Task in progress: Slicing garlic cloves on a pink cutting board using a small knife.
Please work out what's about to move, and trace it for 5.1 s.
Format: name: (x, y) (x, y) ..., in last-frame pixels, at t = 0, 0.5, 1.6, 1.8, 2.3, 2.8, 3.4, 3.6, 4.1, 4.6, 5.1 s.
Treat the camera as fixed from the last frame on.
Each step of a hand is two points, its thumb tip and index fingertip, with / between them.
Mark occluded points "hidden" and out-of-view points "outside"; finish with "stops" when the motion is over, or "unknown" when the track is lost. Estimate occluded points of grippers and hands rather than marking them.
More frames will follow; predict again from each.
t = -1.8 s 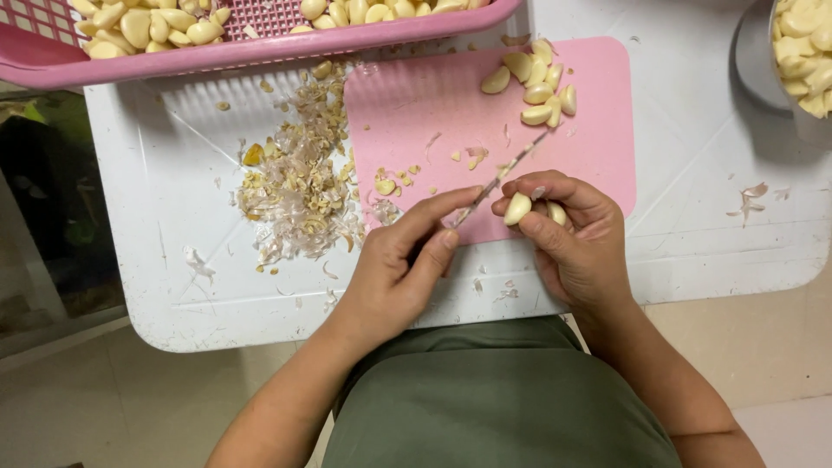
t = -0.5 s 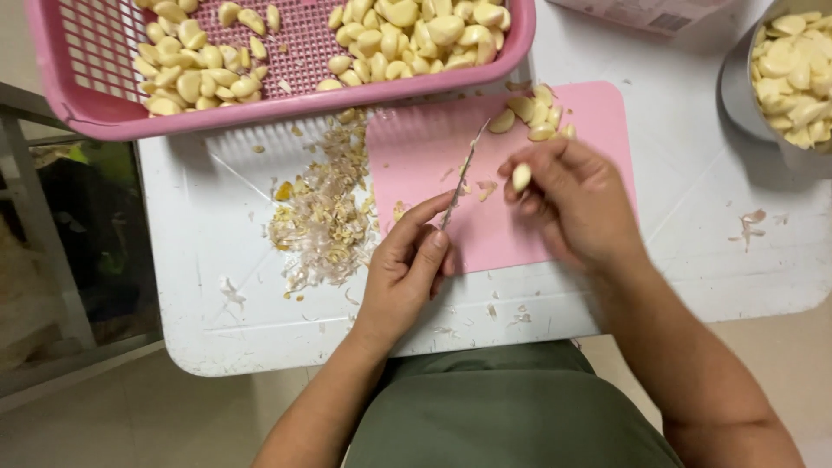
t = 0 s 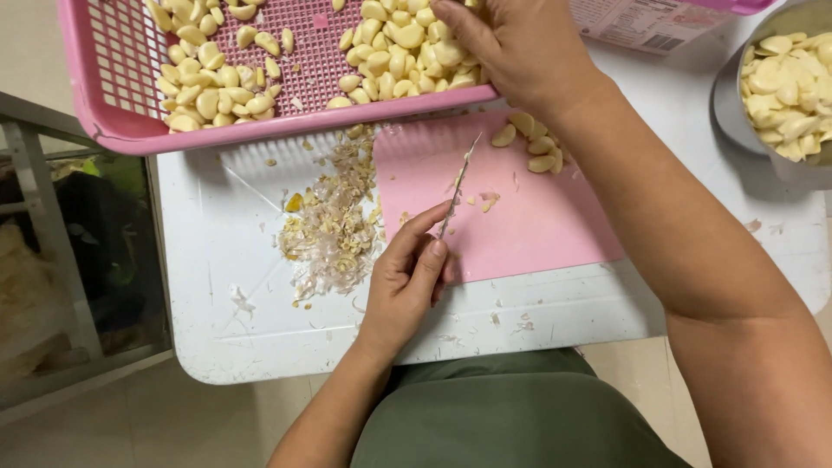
small knife: (455, 198) (459, 195) (470, 207) (467, 226) (499, 234) (502, 234) (494, 228) (469, 224) (488, 222) (499, 234) (502, 234)
peeled garlic clove: hidden hidden (538, 195) (530, 222) (521, 225) (522, 225) (563, 216) (610, 196) hidden hidden hidden
peeled garlic clove: (541, 164) (541, 164) (541, 164) (541, 164) (541, 164) (541, 164) (541, 164) (541, 164) (536, 196) (531, 195) (541, 189)
left hand: (441, 244)/(450, 208) (445, 242)/(454, 206) (451, 244)/(453, 228) (459, 271)/(461, 232) (460, 297)/(480, 252) (459, 296)/(482, 254) (445, 291)/(471, 246) (440, 281)/(450, 229) (440, 306)/(465, 252) (450, 316)/(479, 263) (450, 315)/(481, 261)

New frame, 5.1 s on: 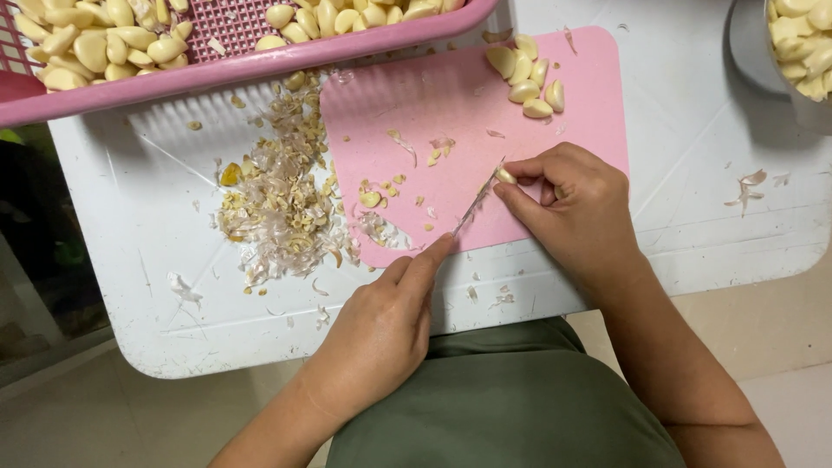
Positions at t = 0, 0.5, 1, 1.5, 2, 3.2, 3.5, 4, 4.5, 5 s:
small knife: (473, 205) (467, 207) (415, 263) (422, 229) (497, 223) (507, 224) (492, 216) (520, 238) (497, 223) (511, 216)
peeled garlic clove: hidden hidden (580, 213) (574, 223) (557, 232) hidden hidden hidden hidden hidden
peeled garlic clove: (506, 175) (509, 192) (536, 213) (532, 228) (522, 234) (491, 242) (488, 246) (491, 237) (487, 237) (483, 220)
left hand: (417, 300)/(450, 238) (423, 276)/(446, 225) (374, 302)/(397, 280) (384, 298)/(397, 262) (446, 272)/(451, 252) (458, 265)/(475, 229) (445, 262)/(455, 216) (463, 280)/(482, 235) (449, 266)/(462, 215) (459, 266)/(478, 221)
right hand: (499, 181)/(506, 173) (506, 192)/(508, 179) (515, 213)/(520, 188) (508, 221)/(514, 191) (512, 233)/(502, 193) (510, 236)/(492, 205) (511, 235)/(486, 199) (516, 236)/(483, 205) (514, 229)/(491, 210) (501, 235)/(490, 198)

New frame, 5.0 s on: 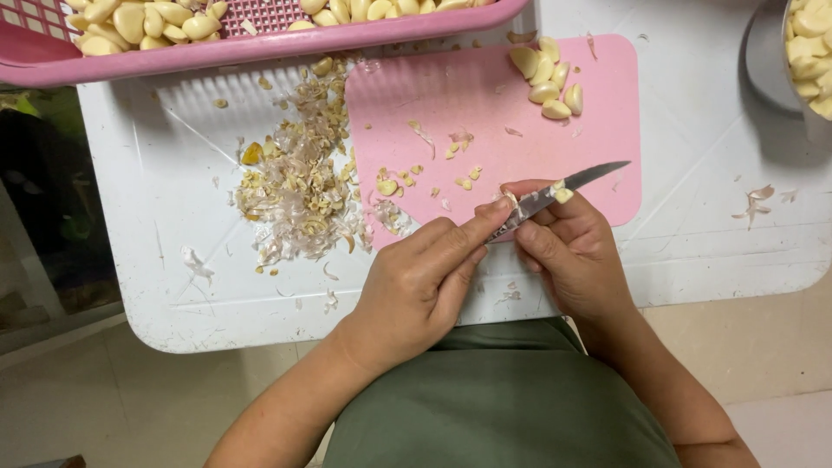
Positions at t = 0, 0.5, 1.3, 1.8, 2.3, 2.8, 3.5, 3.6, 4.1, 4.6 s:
small knife: (533, 204) (522, 209) (531, 199) (504, 183) (475, 175) (508, 191) (526, 218) (527, 218) (502, 186) (523, 214)
left hand: (477, 252)/(501, 206) (479, 251)/(488, 192) (479, 245)/(498, 195) (468, 230)/(494, 185) (452, 220)/(472, 174) (468, 238)/(484, 180) (473, 257)/(496, 209) (473, 257)/(497, 211) (461, 234)/(489, 202) (474, 253)/(495, 207)
right hand: (518, 226)/(509, 190) (524, 205)/(501, 171) (511, 213)/(518, 187) (516, 211)/(516, 179) (521, 207)/(505, 176) (518, 215)/(504, 185) (528, 210)/(519, 208) (529, 210)/(519, 208) (529, 209)/(515, 200) (526, 208)/(510, 199)

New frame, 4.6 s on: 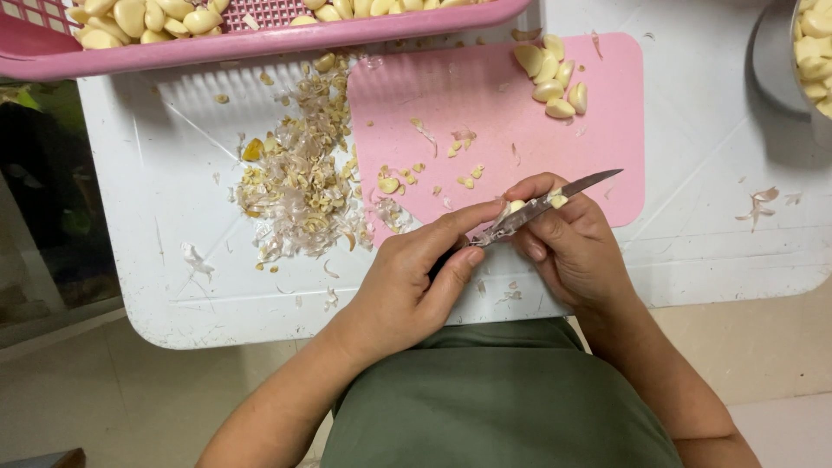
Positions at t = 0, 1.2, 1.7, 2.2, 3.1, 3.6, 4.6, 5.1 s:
small knife: (526, 214) (509, 200) (458, 158) (457, 167) (466, 166) (479, 155) (509, 184) (533, 196)
handful of peeled garlic cloves: (554, 100) (554, 100) (554, 100) (542, 115) (550, 121) (547, 178) (524, 203) (525, 203)
left hand: (476, 253)/(498, 207) (465, 243)/(496, 210) (428, 209)/(449, 175) (429, 210)/(429, 190) (434, 207)/(441, 178) (441, 203)/(467, 164) (468, 227)/(488, 191) (490, 235)/(501, 188)
right hand: (529, 208)/(513, 199) (525, 208)/(502, 184) (581, 136)/(563, 132) (553, 133)/(557, 118) (538, 129)/(533, 101) (555, 158)/(535, 134) (532, 182)/(512, 159) (521, 196)/(516, 165)

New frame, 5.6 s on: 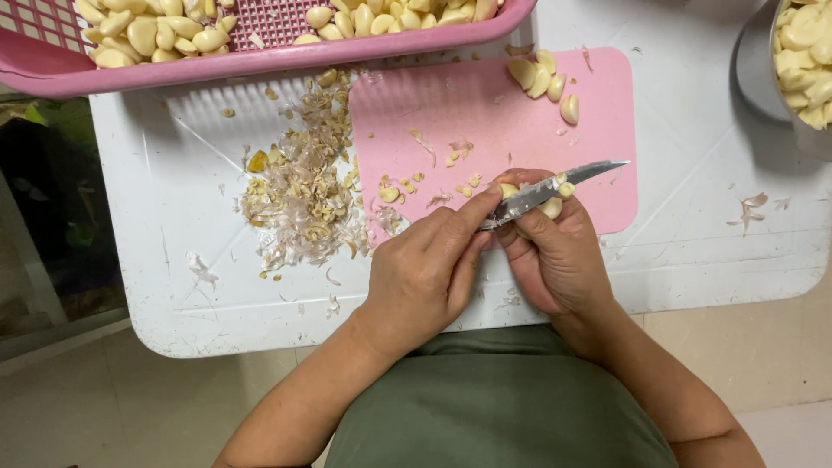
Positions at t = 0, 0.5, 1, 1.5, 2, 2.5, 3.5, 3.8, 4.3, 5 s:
small knife: (530, 198) (532, 181) (518, 163) (557, 208) (488, 176) (531, 211) (509, 193) (510, 196) (523, 196) (522, 199)
left hand: (485, 235)/(500, 194) (491, 217)/(509, 175) (483, 206)/(496, 169) (497, 237)/(516, 212) (454, 217)/(467, 175) (480, 243)/(493, 200) (471, 230)/(492, 194) (471, 235)/(484, 184) (475, 236)/(496, 196) (477, 238)/(498, 194)
right hand: (513, 204)/(520, 180) (512, 197)/(535, 184) (509, 191)/(538, 188) (530, 192)/(515, 170) (531, 200)/(507, 177) (516, 206)/(508, 176) (515, 211)/(513, 182) (513, 209)/(514, 181) (504, 210)/(508, 188) (504, 208)/(504, 188)

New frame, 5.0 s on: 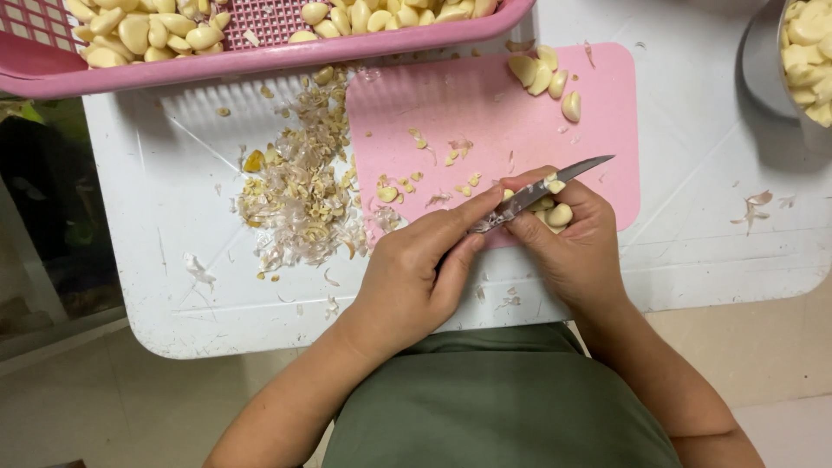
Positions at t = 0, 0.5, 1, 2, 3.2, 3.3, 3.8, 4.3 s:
small knife: (523, 200) (499, 185) (506, 185) (515, 193) (520, 201) (517, 194) (486, 182) (515, 206)
handful of peeled garlic cloves: (543, 209) (533, 209) (532, 206) (535, 205) (538, 201) (543, 207) (518, 211) (533, 208)
left hand: (477, 240)/(498, 196) (466, 229)/(489, 189) (469, 232)/(495, 193) (475, 240)/(499, 197) (473, 243)/(497, 198) (473, 238)/(496, 195) (456, 225)/(475, 177) (472, 247)/(494, 198)
right hand: (504, 209)/(504, 188) (505, 213)/(507, 191) (511, 210)/(511, 188) (520, 209)/(516, 193) (515, 200)/(507, 184) (517, 197)/(510, 182) (515, 202)/(498, 179) (503, 206)/(498, 187)

